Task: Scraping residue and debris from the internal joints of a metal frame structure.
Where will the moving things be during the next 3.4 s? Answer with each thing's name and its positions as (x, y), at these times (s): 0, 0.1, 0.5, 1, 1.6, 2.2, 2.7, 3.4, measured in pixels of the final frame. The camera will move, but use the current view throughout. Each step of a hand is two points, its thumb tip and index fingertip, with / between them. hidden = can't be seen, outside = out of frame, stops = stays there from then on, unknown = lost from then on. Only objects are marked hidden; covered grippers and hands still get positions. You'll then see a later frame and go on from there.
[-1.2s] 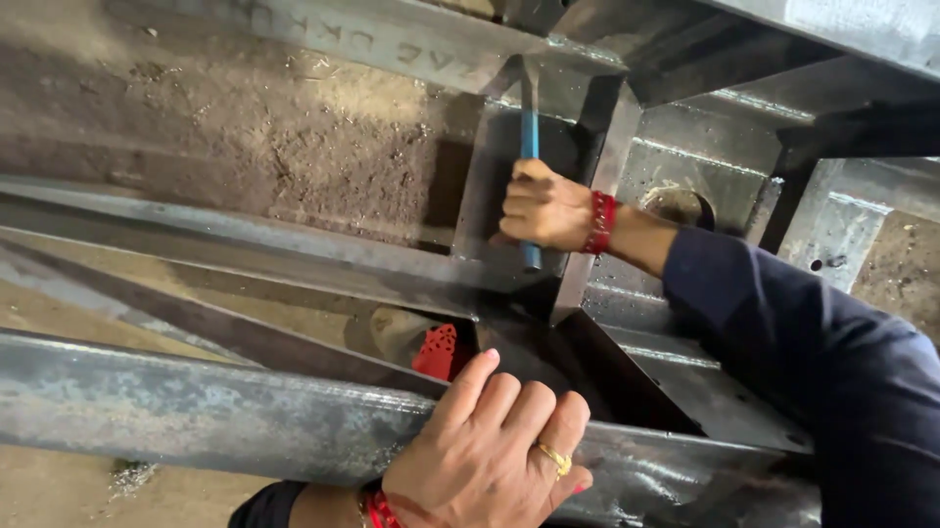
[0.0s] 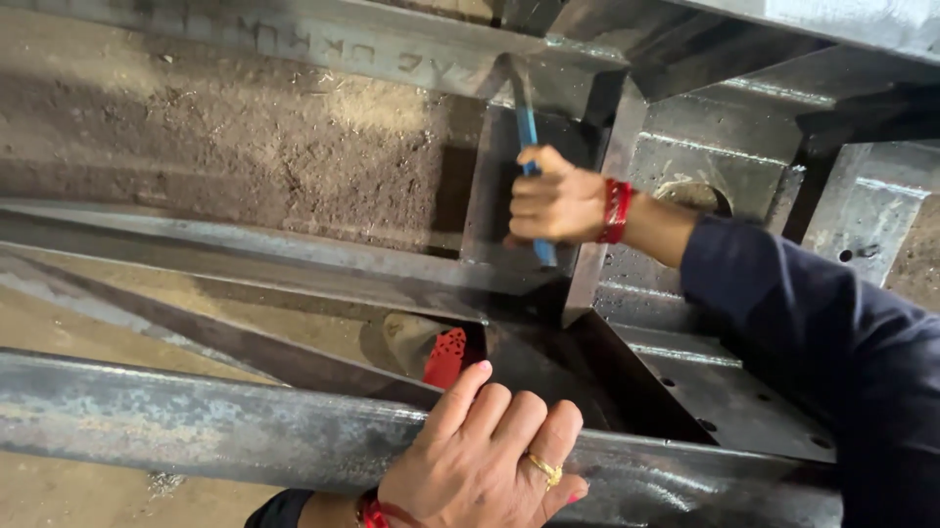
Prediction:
blue-handled metal chisel: (530, 158) (535, 160) (564, 163) (542, 172) (546, 210) (656, 252) (650, 225) (580, 245)
left hand: (591, 483)/(560, 405) (592, 480)/(560, 401) (588, 480)/(558, 404) (590, 477)/(558, 403) (594, 481)/(569, 404) (593, 497)/(583, 445) (655, 467)/(635, 389) (647, 458)/(619, 410)
right hand: (511, 238)/(534, 227) (518, 243)/(542, 236) (514, 223)/(544, 216) (523, 235)/(529, 236) (503, 299)/(518, 278) (638, 276)/(639, 243) (623, 252)/(632, 220) (580, 284)/(559, 282)

